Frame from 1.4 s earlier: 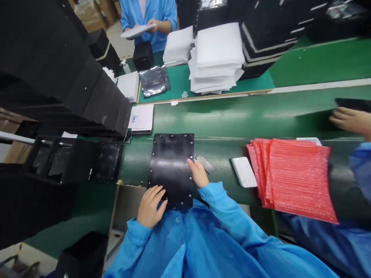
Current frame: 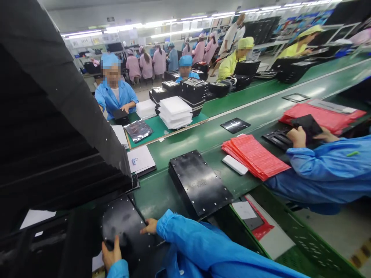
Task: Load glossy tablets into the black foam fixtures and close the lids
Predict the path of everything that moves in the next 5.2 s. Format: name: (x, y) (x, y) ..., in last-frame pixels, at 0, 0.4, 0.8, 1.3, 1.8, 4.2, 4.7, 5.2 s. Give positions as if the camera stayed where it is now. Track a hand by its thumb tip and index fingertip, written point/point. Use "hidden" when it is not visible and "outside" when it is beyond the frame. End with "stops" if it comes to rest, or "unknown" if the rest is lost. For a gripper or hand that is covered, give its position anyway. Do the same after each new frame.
plain black fixture lid: hidden (170, 211) (186, 185) (177, 195) stops
tablet panel with silver backing: hidden hidden hidden hidden hidden (122, 228) outside (38, 271)
thin metal pry tool: (217, 174) (217, 174) (217, 174) (217, 174) (221, 180) hidden hidden hidden

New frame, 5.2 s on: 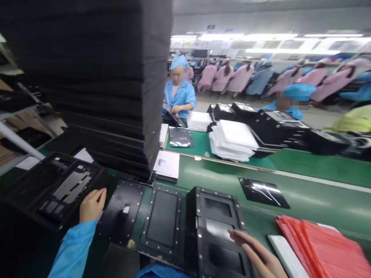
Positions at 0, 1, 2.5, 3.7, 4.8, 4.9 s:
plain black fixture lid: (162, 219) (162, 219) (162, 219) (162, 219) (170, 223) (172, 223)
glossy black tablet panel: (264, 192) (268, 188) (224, 234) stops
left hand: (103, 191)/(105, 190) outside (208, 270)/(190, 228) outside (163, 229)/(153, 216) (165, 229)/(157, 217)
right hand: (238, 245)/(233, 233) (265, 194)/(269, 196) outside/(250, 262) (227, 201)/(225, 192) unknown

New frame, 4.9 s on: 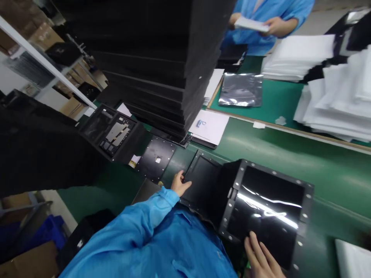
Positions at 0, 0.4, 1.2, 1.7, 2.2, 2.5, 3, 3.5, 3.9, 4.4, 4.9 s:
plain black fixture lid: (201, 182) (239, 208) (269, 216) (264, 214) (261, 210) (261, 210) hidden hidden hidden hidden hidden
black fixture lid with white sticker: (156, 159) (156, 159) (156, 159) (156, 159) (160, 166) (163, 170) (247, 212) (291, 228) (304, 234) (304, 234) (245, 194)
thin metal pry tool: (320, 233) (320, 233) (320, 233) (320, 233) (320, 233) (320, 233) (320, 233) (320, 233) (312, 234) (323, 244) (297, 225)
left hand: (192, 185)/(186, 173) (267, 267)/(262, 236) (229, 243)/(224, 210) (219, 231)/(213, 228) unknown

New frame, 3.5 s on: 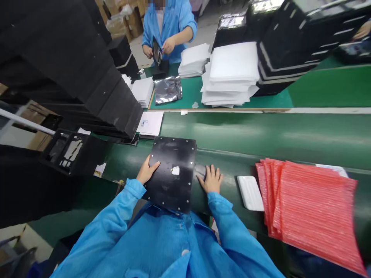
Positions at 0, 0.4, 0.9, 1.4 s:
black fixture lid with white sticker: (172, 173) (172, 173) (172, 173) (146, 161)
left hand: (159, 161)/(156, 153) (159, 162)/(156, 154) (175, 177)/(165, 157) (145, 175)/(149, 154)
right hand: (198, 171)/(207, 166) (201, 181)/(203, 172) (199, 182)/(198, 173) (197, 175)/(201, 166)

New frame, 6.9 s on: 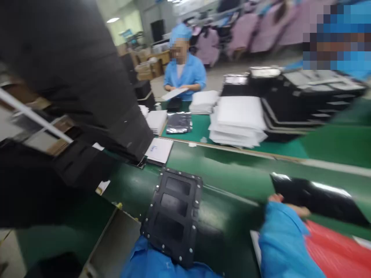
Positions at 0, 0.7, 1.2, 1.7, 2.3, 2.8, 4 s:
glossy black tablet panel: hidden (251, 196) (175, 205) (166, 204) (174, 204) stops

